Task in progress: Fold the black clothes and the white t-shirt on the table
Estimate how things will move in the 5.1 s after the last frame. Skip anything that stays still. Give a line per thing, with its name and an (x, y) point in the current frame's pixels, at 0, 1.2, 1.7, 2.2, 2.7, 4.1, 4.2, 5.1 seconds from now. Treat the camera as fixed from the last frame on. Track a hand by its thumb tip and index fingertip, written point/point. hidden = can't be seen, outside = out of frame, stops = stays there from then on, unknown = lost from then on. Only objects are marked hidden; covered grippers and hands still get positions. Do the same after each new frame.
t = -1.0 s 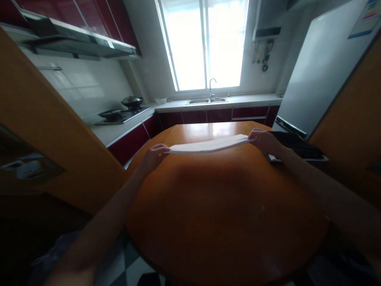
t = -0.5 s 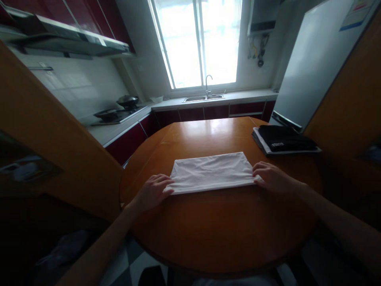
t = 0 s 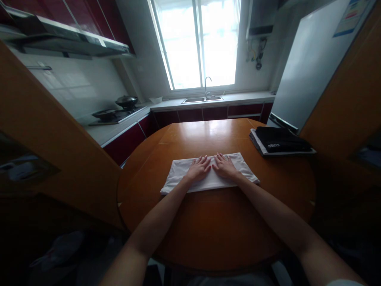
white t-shirt: (210, 174) (211, 174) (213, 173) (209, 172) (209, 173) (209, 173) (209, 173) (196, 174)
left hand: (211, 167)/(212, 159) (213, 168)/(212, 159) (208, 166)/(205, 156) (191, 161)/(187, 157) (199, 162)/(196, 154) (214, 170)/(214, 163) (216, 168)/(218, 160) (215, 169)/(218, 161)
right hand: (212, 166)/(213, 157) (213, 165)/(215, 157) (222, 160)/(227, 154) (222, 160)/(227, 154) (227, 155)/(230, 150) (235, 160)/(233, 157) (233, 158)/(231, 150) (216, 157)/(214, 161)

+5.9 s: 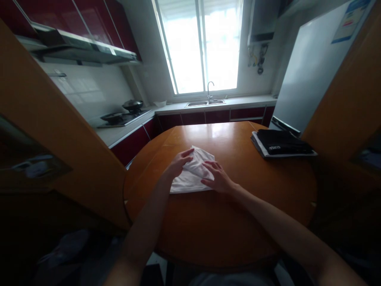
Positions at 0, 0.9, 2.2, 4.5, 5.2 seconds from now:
white t-shirt: (193, 173) (188, 176) (192, 175) (192, 177) (196, 159)
left hand: (195, 158)/(195, 149) (177, 180)/(177, 166) (187, 170)/(186, 163) unknown
right hand: (202, 181)/(201, 164) (207, 188)/(197, 183) (212, 165)/(211, 158) (204, 161)/(206, 161) (214, 143)/(217, 142)

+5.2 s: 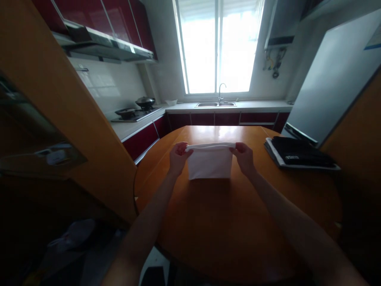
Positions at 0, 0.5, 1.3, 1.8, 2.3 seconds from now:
white t-shirt: (210, 161) (280, 159) (306, 145) (298, 149) (295, 144)
left hand: (194, 150)/(187, 144) (263, 142)/(258, 139) (289, 128)/(288, 126) (278, 135)/(277, 133) (308, 162)/(307, 154)
right hand: (230, 147)/(233, 146) (317, 143)/(325, 141) (327, 125)/(332, 124) (304, 136)/(307, 134) (305, 147)/(305, 146)

